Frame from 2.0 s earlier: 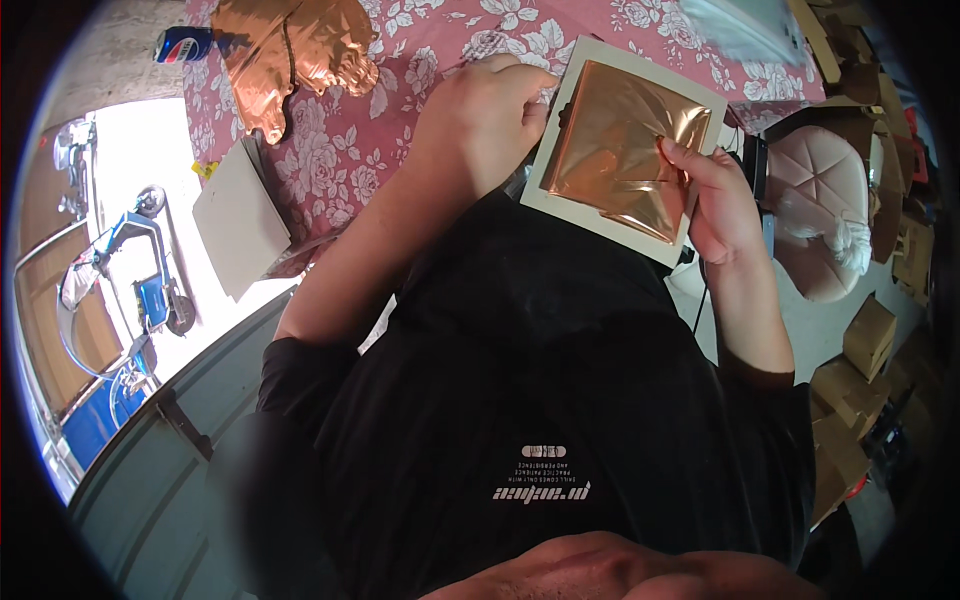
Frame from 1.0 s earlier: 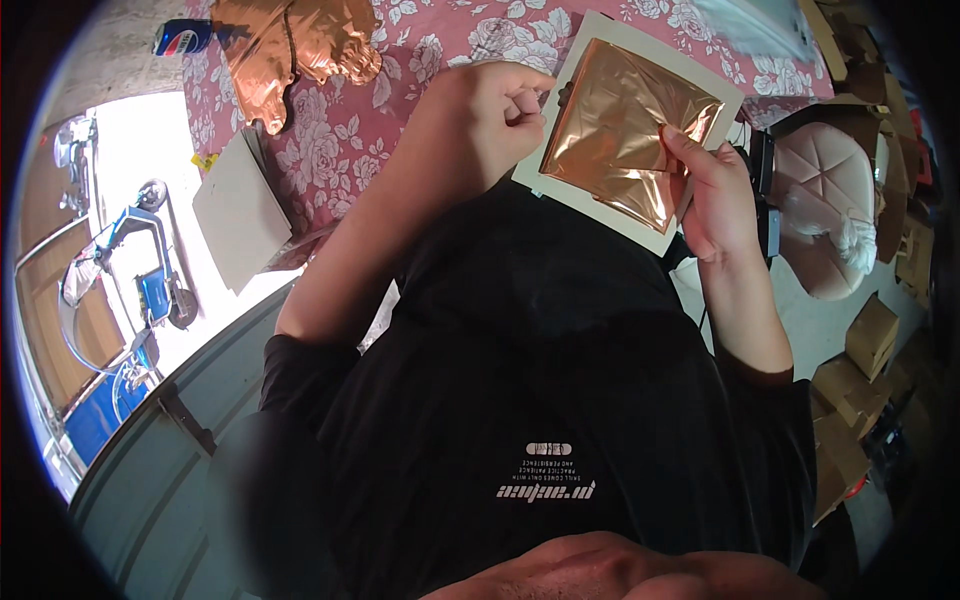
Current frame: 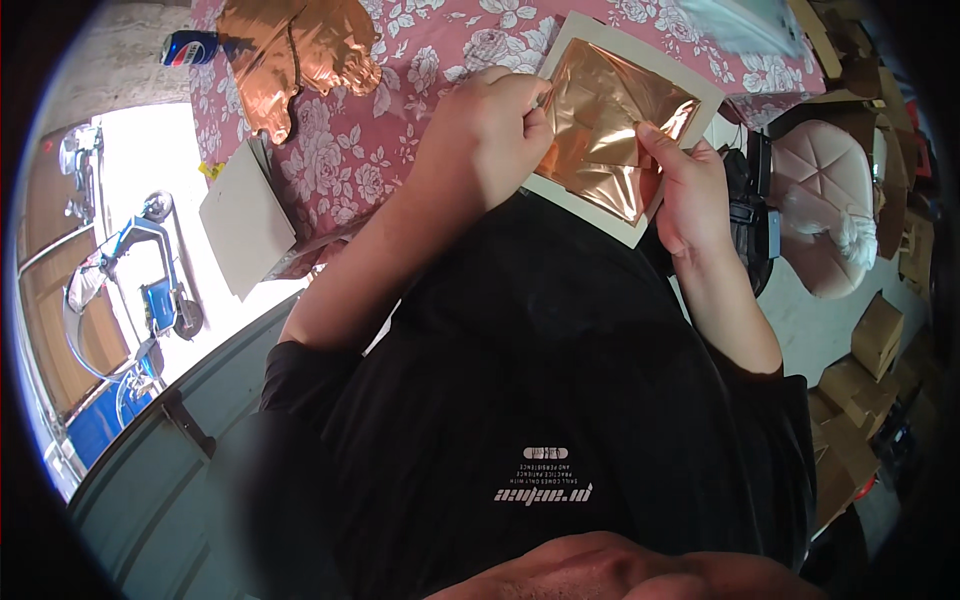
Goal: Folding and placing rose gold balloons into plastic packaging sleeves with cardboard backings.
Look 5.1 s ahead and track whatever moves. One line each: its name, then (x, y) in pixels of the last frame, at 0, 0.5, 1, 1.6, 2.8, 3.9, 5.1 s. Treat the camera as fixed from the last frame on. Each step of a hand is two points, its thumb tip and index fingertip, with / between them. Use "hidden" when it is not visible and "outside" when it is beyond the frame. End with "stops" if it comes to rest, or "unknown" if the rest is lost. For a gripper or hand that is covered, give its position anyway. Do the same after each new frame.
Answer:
folded rose gold foil balloon: (612, 127) (605, 122) (600, 111) (594, 108) (566, 53) (498, 41) (505, 59)
cardboard backing card: (612, 129) (605, 122) (600, 109) (592, 105) (565, 46) (499, 34) (506, 52)
clear plastic sleeve: hidden (501, 70) (451, 49) (455, 39) (466, 9) (417, 15) (442, 24)
left hand: (533, 116)/(546, 89) (537, 127)/(540, 95) (537, 129)/(537, 92) (538, 100)/(546, 67) (498, 83)/(510, 45) (453, 77)/(469, 41) (465, 110)/(483, 85)
right hand: (644, 129)/(640, 122) (635, 126)/(634, 111) (633, 122)/(632, 108) (620, 116)/(617, 98) (630, 71)/(621, 36) (565, 106)/(565, 77) (540, 136)/(540, 114)

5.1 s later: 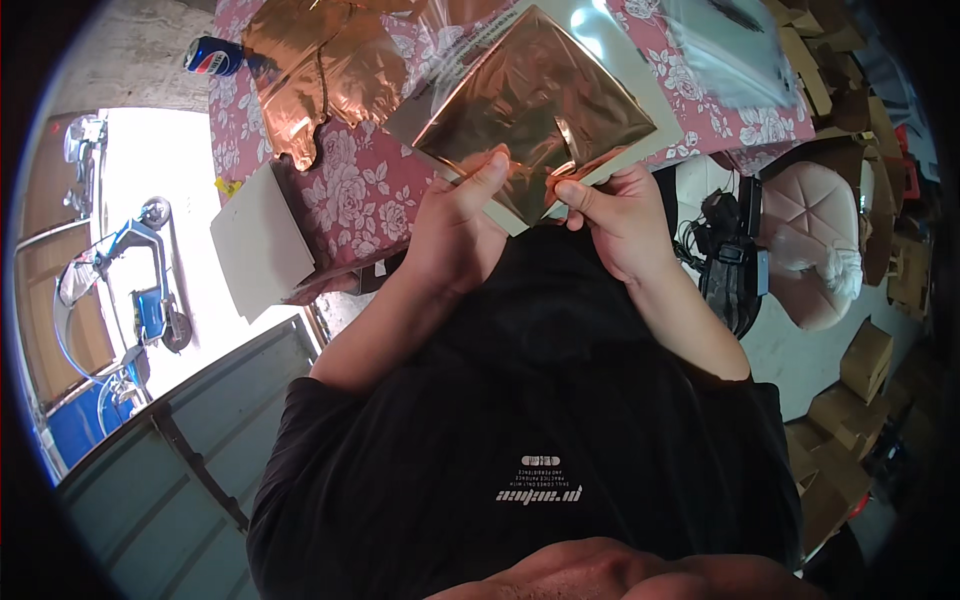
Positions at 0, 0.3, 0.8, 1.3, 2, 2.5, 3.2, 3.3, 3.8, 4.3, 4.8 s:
folded rose gold foil balloon: (534, 114) (532, 121) (522, 135) (525, 140) (581, 207) (555, 211) (556, 206) (551, 208) (545, 209) (546, 208) (552, 206)
cardboard backing card: (535, 108) (535, 115) (529, 128) (532, 131) (581, 191) (556, 196) (547, 187) (542, 190) (540, 190) (541, 188) (545, 185)
clear plastic sleeve: (480, 75) (456, 81) (442, 94) (450, 96) (474, 155) (443, 173) (443, 196) (436, 201) (445, 198) (446, 193) (459, 192)
left hand: (496, 160)/(511, 137) (500, 158)/(505, 140) (476, 162)/(481, 137) (486, 179)/(487, 148) (378, 172)/(434, 128) (463, 212)/(468, 177) (466, 210)/(477, 186) (466, 207)/(476, 187) (448, 210)/(458, 186) (454, 199)/(456, 176) (460, 202)/(467, 181)
right hand: (561, 189)/(561, 168) (581, 187)/(571, 182) (578, 184)/(570, 175) (582, 179)/(570, 172) (637, 190)/(632, 170) (655, 183)/(623, 172) (639, 178)/(640, 181) (636, 176)/(634, 179) (617, 173)/(604, 176) (623, 158)/(603, 162) (623, 168)/(611, 173)

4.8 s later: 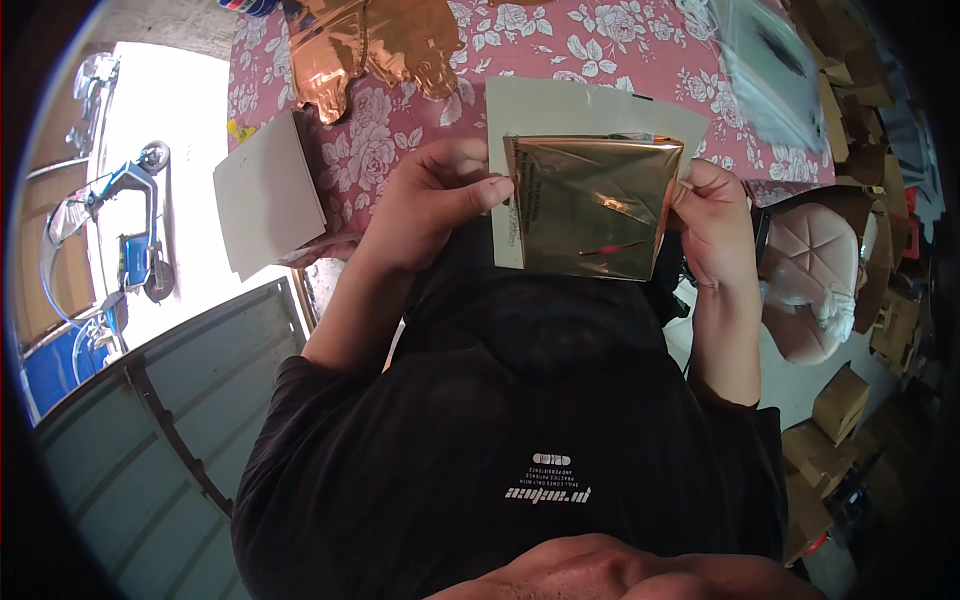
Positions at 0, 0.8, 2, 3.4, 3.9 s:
folded rose gold foil balloon: (591, 204) (566, 197) (563, 200) (572, 206) (571, 205)
cardboard backing card: (588, 181) (571, 180) (557, 178) stops
clear plastic sleeve: (498, 172) (504, 170) (519, 177) (532, 183) (534, 184)
right hand: (664, 180)/(652, 182) (631, 220)/(631, 185) (633, 214)/(619, 212) (643, 193)/(635, 188) (629, 214)/(621, 215)

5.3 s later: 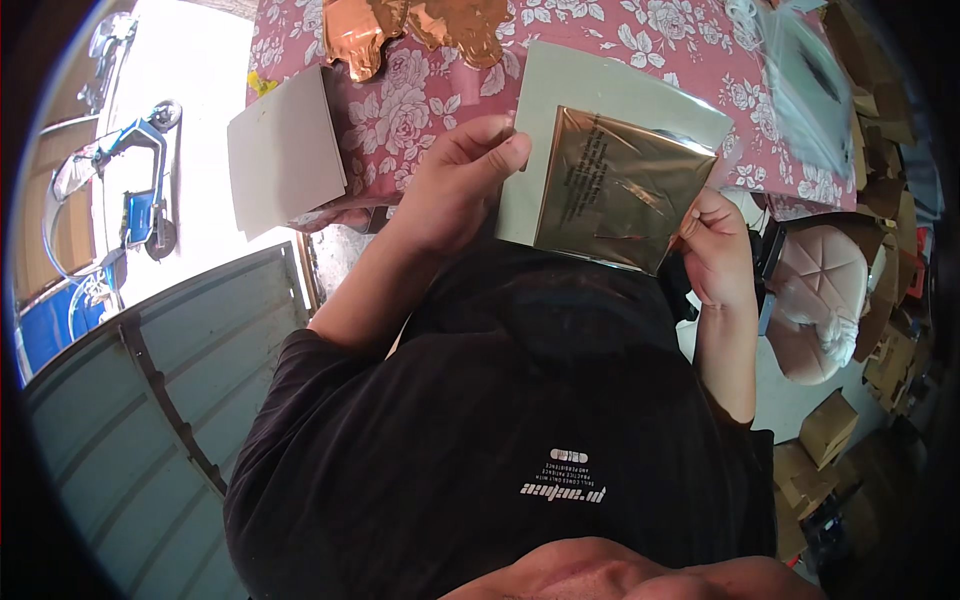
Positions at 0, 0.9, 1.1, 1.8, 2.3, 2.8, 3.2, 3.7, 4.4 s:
folded rose gold foil balloon: (617, 189) (628, 202) (634, 204) (623, 181) (620, 184) (609, 186) (593, 164) (588, 158) (596, 178)
cardboard backing card: (605, 162) (616, 173) (621, 173) (611, 157) (613, 157) (604, 159) (586, 146) (582, 145) (596, 160)
clear plastic sleeve: (593, 162) (604, 173) (615, 173) (611, 157) (613, 157) (604, 159) (590, 147) (587, 146) (600, 160)
left hand: (520, 137)/(535, 141) (543, 143)/(538, 156) (540, 145)/(547, 152) (521, 123)/(535, 135) (520, 130)/(544, 141) (522, 143)/(548, 150) (504, 149)/(522, 138) (490, 133)/(521, 127) (528, 169)/(555, 146)
right hand: (679, 209)/(668, 205) (682, 224)/(676, 219) (684, 229)/(679, 227) (704, 217)/(691, 191) (677, 217)/(677, 222) (653, 229)/(655, 206) (653, 242)/(648, 206) (653, 246)/(655, 218) (712, 221)/(685, 188)

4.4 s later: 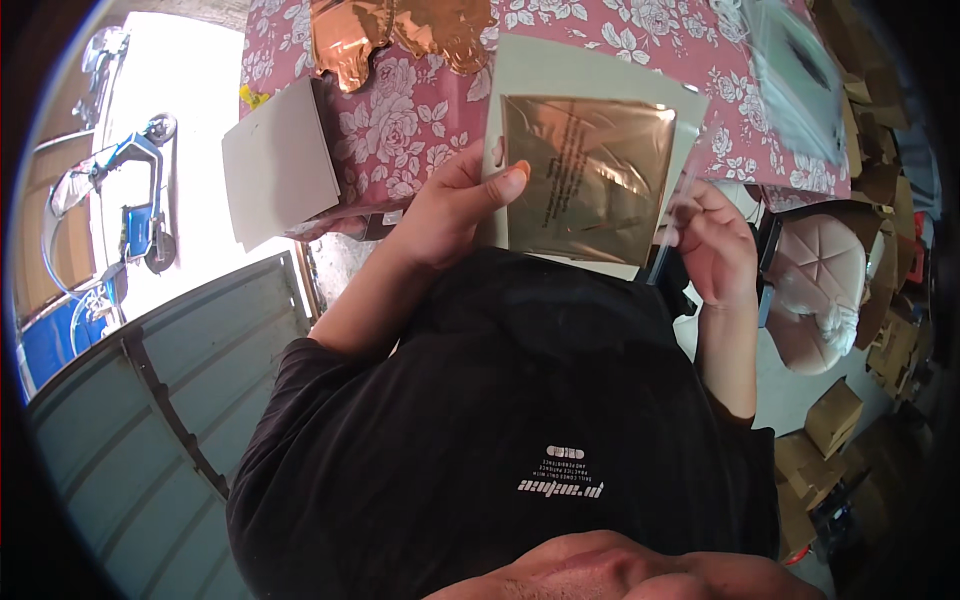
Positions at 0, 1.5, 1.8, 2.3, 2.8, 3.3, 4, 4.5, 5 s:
folded rose gold foil balloon: (582, 177) (567, 131) (570, 104) (573, 73) (573, 73) (563, 96) (542, 95) (548, 85) (548, 85)
cardboard backing card: (582, 159) (561, 116) (571, 93) (569, 68) (569, 68) (561, 89) (551, 86) (557, 77) (557, 77)
clear plastic sleeve: (586, 159) (569, 118) (570, 98) (565, 70) (565, 70) (561, 92) (550, 94) (557, 81) (557, 81)
left hand: (515, 171)/(542, 147) (509, 66)/(516, 48) (537, 38)/outside (605, 172)/(592, 85) (573, 182)/(578, 118) (563, 181)/(572, 122) (523, 171)/(526, 124) (533, 168)/(539, 134) (549, 163)/(565, 126)
right hand: (701, 214)/(673, 183) (717, 86)/(718, 69) unknown

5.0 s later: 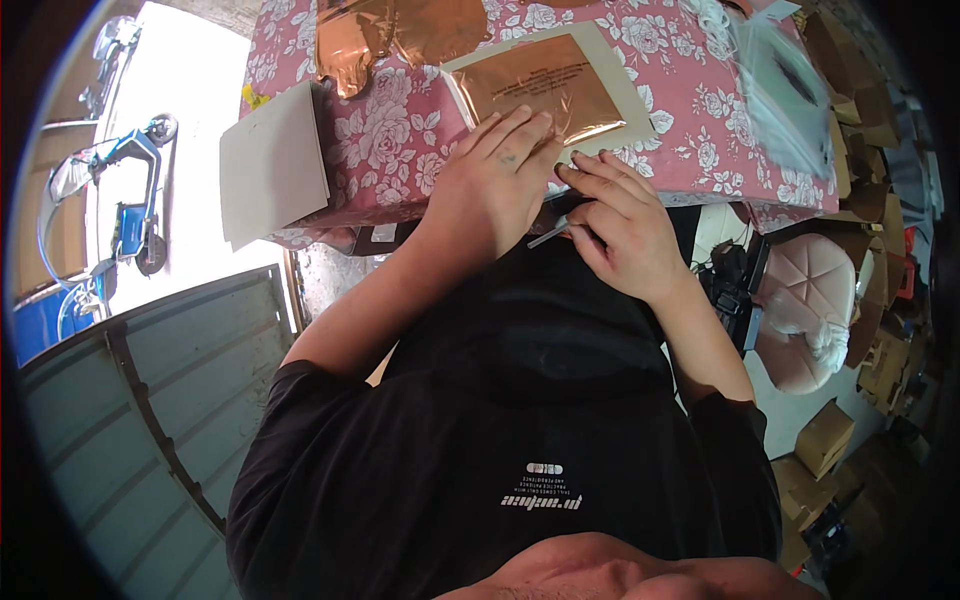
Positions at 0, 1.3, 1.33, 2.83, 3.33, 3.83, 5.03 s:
folded rose gold foil balloon: (540, 93) (540, 93) (540, 93) (540, 93) (540, 93) (604, 148) (602, 221)
cardboard backing card: (547, 91) (547, 91) (547, 91) (547, 91) (547, 91) (603, 147) (592, 211)
clear plastic sleeve: (546, 96) (546, 96) (546, 96) (546, 96) (546, 96) (599, 153) (592, 200)
left hand: (537, 175)/(554, 139) (605, 178)/(609, 105) (605, 179)/(610, 105) (592, 160)/(599, 118) (592, 163)/(600, 120) (591, 138)/(623, 84) (519, 132)/(485, 74)
right hand: (581, 226)/(587, 221) (644, 153)/(652, 144) (643, 152)/(651, 143) (642, 154)/(647, 144) (652, 141)/(677, 135) (659, 180)/(667, 151) (677, 166)/(672, 133)

